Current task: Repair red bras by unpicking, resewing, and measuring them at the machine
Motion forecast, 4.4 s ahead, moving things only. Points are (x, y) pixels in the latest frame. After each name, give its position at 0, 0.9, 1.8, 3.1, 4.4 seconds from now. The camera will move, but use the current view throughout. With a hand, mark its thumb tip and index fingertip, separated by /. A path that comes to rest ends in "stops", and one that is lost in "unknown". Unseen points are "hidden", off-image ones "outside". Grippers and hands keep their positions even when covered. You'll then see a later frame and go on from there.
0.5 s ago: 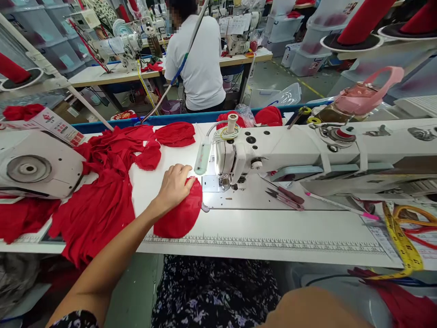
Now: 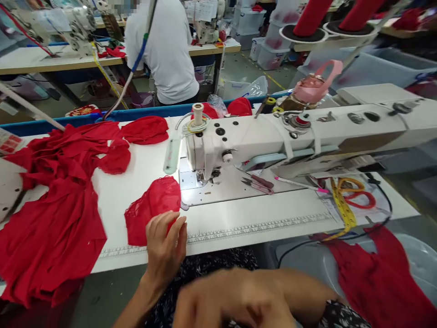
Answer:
thin red fabric strap: hidden hidden (196, 213) (201, 205) (201, 210)
small thread snips: (255, 185) (255, 185) (255, 185) (259, 177) (212, 205)
left hand: (181, 224)/(186, 218) (186, 228)/(190, 224) (197, 209)/(196, 218) (204, 210)/(199, 218) (203, 213)/(202, 219)

